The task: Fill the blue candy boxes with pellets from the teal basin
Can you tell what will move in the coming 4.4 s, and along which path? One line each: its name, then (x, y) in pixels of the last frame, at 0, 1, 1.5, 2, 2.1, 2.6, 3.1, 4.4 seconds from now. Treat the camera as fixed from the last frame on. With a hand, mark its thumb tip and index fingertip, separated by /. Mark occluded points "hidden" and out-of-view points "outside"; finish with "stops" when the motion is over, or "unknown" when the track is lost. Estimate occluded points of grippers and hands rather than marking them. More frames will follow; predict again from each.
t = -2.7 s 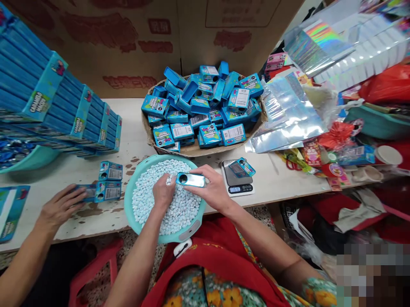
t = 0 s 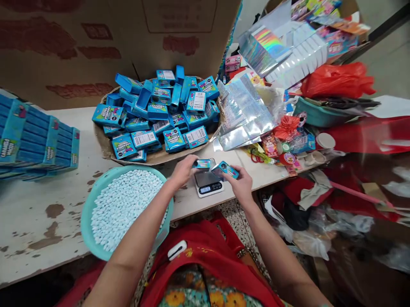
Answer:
blue candy box: (229, 170) (208, 169) (208, 169) (208, 169) (208, 169) (205, 170) (153, 194) (18, 242)
blue candy box: (203, 164) (155, 196) (123, 194) (71, 209) (62, 212) stops
left hand: (199, 169)/(201, 161) (121, 192)/(127, 191) (106, 208)/(102, 188) unknown
right hand: (223, 173)/(229, 167) (148, 207)/(152, 193) (122, 208)/(129, 186) (185, 214)/(185, 210) (203, 196)/(211, 189) (201, 173)/(208, 165) (140, 206)/(141, 193) (141, 145)/(142, 142)

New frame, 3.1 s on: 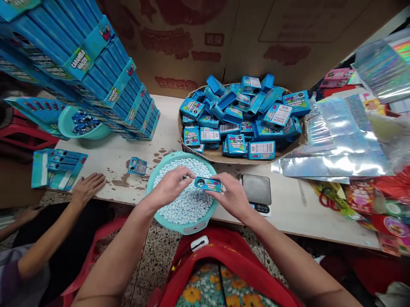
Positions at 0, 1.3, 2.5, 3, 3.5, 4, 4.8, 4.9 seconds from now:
blue candy box: (208, 184) (120, 175) (120, 175) (120, 175) (120, 175) hidden hidden hidden
blue candy box: (209, 135) (216, 136) (182, 188) (197, 187) (193, 186) (194, 183) (204, 185) (207, 182)
left hand: (192, 178)/(195, 180) (123, 175)/(113, 173) (173, 172)/(174, 176) (166, 172)/(169, 176) (170, 166)/(172, 172) (174, 162)/(176, 167) (177, 169)/(181, 169) (192, 180)/(190, 175)
right hand: (207, 191)/(210, 180) (218, 140)/(217, 136) (179, 190)/(184, 175) (197, 197)/(197, 188) (192, 195)/(191, 183) (192, 191)/(192, 180) (201, 191)/(204, 180) (205, 189)/(208, 178)

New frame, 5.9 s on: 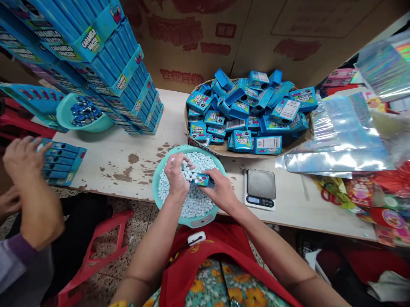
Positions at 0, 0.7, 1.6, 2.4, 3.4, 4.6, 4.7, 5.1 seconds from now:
blue candy box: (203, 180) (207, 177) (203, 177) (275, 178) (272, 178) stops
blue candy box: (197, 130) (197, 130) (197, 130) (203, 134) (213, 175) (206, 182) (204, 182) (204, 178)
left hand: (181, 155)/(183, 160) (185, 152)/(189, 161) (188, 147)/(192, 161) (215, 134)/(202, 117) (217, 186)/(210, 166) (191, 158)/(189, 163) (188, 156)/(188, 162) (189, 153)/(189, 160)
right hand: (200, 186)/(201, 176) (202, 183)/(205, 172) (204, 183)/(206, 169) (277, 180)/(285, 176) (225, 174)/(216, 172) (201, 187)/(205, 177) (198, 187)/(201, 176) (196, 183)/(200, 172)

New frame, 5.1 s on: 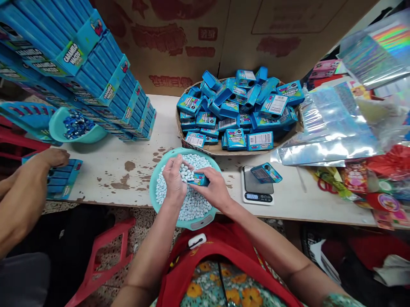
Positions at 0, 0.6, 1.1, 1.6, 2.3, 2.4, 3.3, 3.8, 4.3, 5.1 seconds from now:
blue candy box: (266, 173) (266, 173) (266, 173) (266, 173) (266, 173) (266, 173) (266, 173) (266, 173) (266, 173) (241, 156)
blue candy box: (198, 179) (197, 180) (200, 175) (209, 175) (196, 179) (197, 176) (198, 177) (202, 177) (214, 171) (276, 182)
left hand: (180, 156)/(181, 163) (178, 153)/(183, 162) (174, 151)/(182, 155) (195, 170)/(194, 170) (177, 152)/(178, 159) (177, 152)/(179, 159) (182, 148)/(185, 159) (189, 152)/(190, 162) (220, 155)/(221, 159) (257, 164)/(260, 162)
right hand: (190, 185)/(193, 174) (192, 183)/(193, 172) (196, 181)/(198, 170) (205, 180)/(208, 169) (190, 183)/(193, 172) (191, 183)/(193, 172) (194, 183)/(196, 171) (201, 184)/(205, 171) (211, 178)/(216, 165) (282, 184)/(287, 179)

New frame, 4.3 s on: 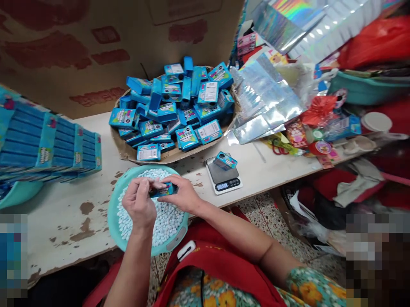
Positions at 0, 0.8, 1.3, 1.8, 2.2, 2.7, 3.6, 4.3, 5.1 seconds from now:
blue candy box: (225, 161) (193, 158) (144, 184) (90, 212) stops
blue candy box: (163, 189) (235, 168) (225, 164) (225, 164) (225, 164) (225, 164) (247, 161) (234, 164) (228, 166)
left hand: (147, 179)/(153, 182) (204, 164)/(205, 162) unknown
right hand: (157, 202)/(158, 184) (234, 173)/(239, 165) (246, 170)/(249, 164) (261, 181)/(260, 179) (262, 185)/(261, 183) (243, 173)/(248, 164) (244, 167)/(253, 154) (232, 169)/(237, 159) (264, 172)/(265, 168)

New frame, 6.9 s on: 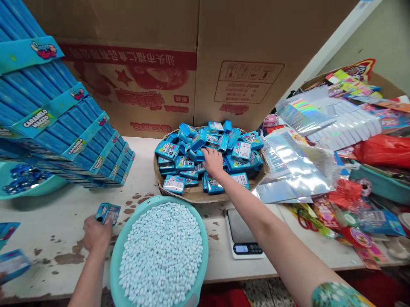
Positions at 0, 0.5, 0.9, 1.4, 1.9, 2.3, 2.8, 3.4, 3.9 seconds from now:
blue candy box: (206, 153) (197, 212) (205, 252) (201, 252) (177, 259) (159, 270) (159, 264) (163, 259) (164, 260)
left hand: (110, 215)/(100, 215) (189, 225)/(180, 206) (163, 232)/(160, 219) (167, 229)/(163, 233) (145, 240)/(150, 240) (131, 243)/(139, 251) (119, 235)/(130, 241) (127, 240)/(139, 247) (128, 239)/(138, 238)
right hand: (203, 160)/(203, 150) (204, 219)/(201, 206) (207, 252)/(206, 235) (197, 249)/(201, 234) (171, 271)/(176, 251) (155, 284)/(160, 262) (142, 285)/(154, 253) (153, 280)/(158, 253) (153, 271)/(157, 250)

